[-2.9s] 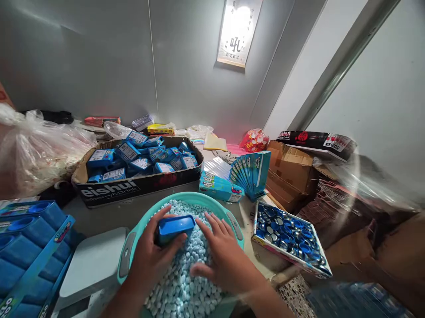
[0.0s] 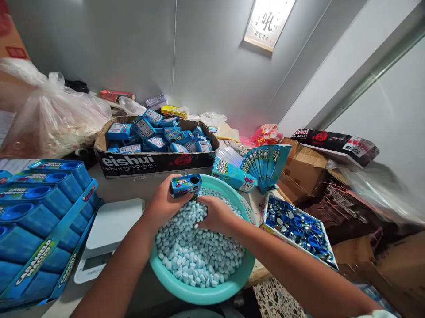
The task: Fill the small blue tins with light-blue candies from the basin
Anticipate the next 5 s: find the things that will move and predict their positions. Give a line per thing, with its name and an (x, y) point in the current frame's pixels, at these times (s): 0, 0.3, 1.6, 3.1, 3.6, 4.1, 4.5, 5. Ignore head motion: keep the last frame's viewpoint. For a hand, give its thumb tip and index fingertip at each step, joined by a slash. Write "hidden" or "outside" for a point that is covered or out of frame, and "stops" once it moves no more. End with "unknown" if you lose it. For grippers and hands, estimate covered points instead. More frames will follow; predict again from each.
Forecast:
small blue tin: (186, 185) (191, 186) (198, 195) stops
handful of light-blue candies: hidden hidden (215, 174) (217, 178) (217, 179) (216, 180) (213, 181) (212, 184)
left hand: (195, 193)/(186, 180) (197, 191)/(192, 180) (201, 206)/(201, 186) (198, 204)/(197, 185) (199, 205)/(197, 186) unknown
right hand: (194, 227)/(193, 207) (196, 223)/(190, 212) (215, 161)/(219, 165) (215, 163)/(217, 167) (215, 164)/(216, 168) (215, 165)/(215, 167) (215, 166)/(214, 169) (214, 167)/(213, 171)

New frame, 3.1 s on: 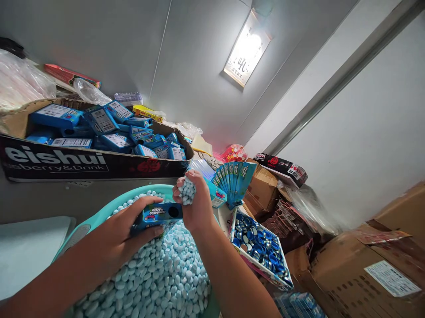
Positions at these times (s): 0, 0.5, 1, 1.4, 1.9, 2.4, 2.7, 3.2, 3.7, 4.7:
small blue tin: (160, 215) (161, 215) (160, 215) (159, 216) (156, 215) (152, 218) (150, 218) (151, 217) (157, 209) (152, 217)
handful of light-blue candies: (187, 191) (187, 193) (187, 193) (183, 195) (181, 198) (179, 200) (180, 200) (172, 206) (173, 201) (169, 198)
right hand: (187, 172)/(189, 177) (187, 174)/(188, 179) (188, 175)/(187, 178) (187, 176)/(185, 180) (185, 177)/(184, 183) (184, 178)/(182, 185) (188, 176)/(182, 184) (185, 174)/(176, 192) (174, 176)/(169, 189) (175, 175)/(166, 191)

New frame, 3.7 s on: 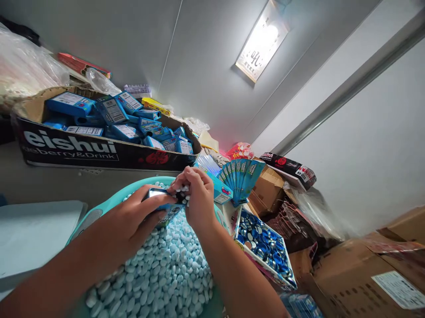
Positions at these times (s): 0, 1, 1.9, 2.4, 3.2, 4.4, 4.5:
small blue tin: (166, 200) (161, 207) (161, 209) (161, 204) (147, 191) (162, 203) (162, 205)
left hand: (163, 212)/(175, 202) (160, 210)/(156, 195) (163, 219)/(163, 206) (162, 212)/(159, 199) (152, 195)/(133, 191) (164, 212)/(160, 180) (165, 217)/(169, 189)
right hand: (185, 168)/(180, 181) (186, 167)/(177, 183) (178, 175)/(161, 173) (174, 181)/(172, 181) (146, 253)/(158, 215) (196, 172)/(189, 184) (201, 165)/(195, 176)

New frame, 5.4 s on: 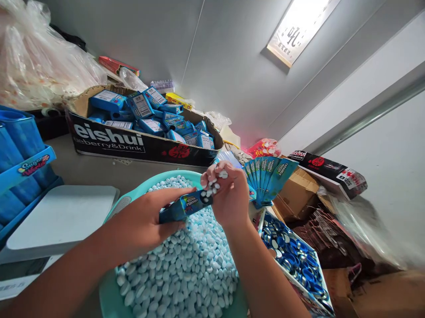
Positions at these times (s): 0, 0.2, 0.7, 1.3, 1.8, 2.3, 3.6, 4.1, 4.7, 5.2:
small blue tin: (186, 206) (183, 203) (185, 202) (185, 199) (186, 197) (184, 197) (184, 200) stops
handful of light-blue candies: (213, 183) (210, 192) hidden hidden hidden hidden hidden hidden hidden hidden
handful of light-blue candies: hidden hidden hidden hidden hidden hidden (213, 179) (202, 179) hidden hidden
left hand: (187, 219)/(194, 188) (187, 218)/(194, 187) (187, 217)/(195, 188) (186, 215)/(192, 186) (186, 213)/(191, 185) (184, 212)/(189, 182) (179, 217)/(190, 193) outside outside outside
right hand: (224, 164)/(220, 173) (219, 165)/(218, 177) (228, 171)/(222, 181) (227, 162)/(203, 176) (217, 164)/(187, 180) (226, 166)/(206, 173) (217, 159)/(213, 165) (202, 164)/(194, 172) (208, 167)/(202, 177) (220, 166)/(212, 185)

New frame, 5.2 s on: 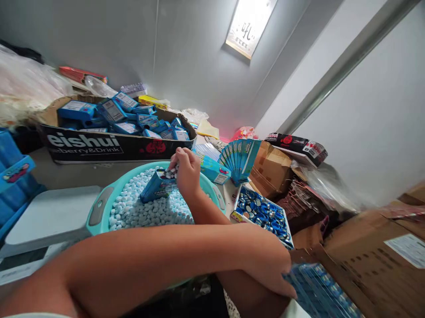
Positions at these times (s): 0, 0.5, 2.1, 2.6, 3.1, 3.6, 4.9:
small blue tin: (158, 185) (158, 185) (158, 185) (160, 182) (158, 181) (155, 177) (49, 192)
left hand: (301, 299)/(273, 273) (296, 297)/(273, 271) (239, 156)/(229, 185) (168, 190)/(162, 182) (165, 186)/(157, 185) (161, 183)/(155, 181) outside
right hand: (178, 148)/(175, 164) (195, 140)/(184, 158) unknown

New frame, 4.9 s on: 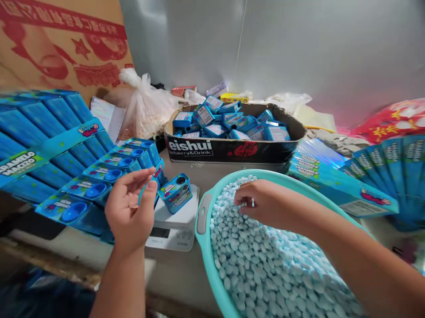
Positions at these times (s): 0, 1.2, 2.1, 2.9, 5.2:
small blue tin: (176, 193) (173, 191) (176, 203) stops
left hand: (153, 180)/(147, 172) (181, 190)/(167, 167) (165, 186)/(166, 169) (227, 234)/(229, 229) (249, 260)/(249, 249)
right hand: (243, 207)/(241, 213) (234, 189)/(231, 192) (211, 190)/(200, 187) (254, 206)/(251, 211) unknown

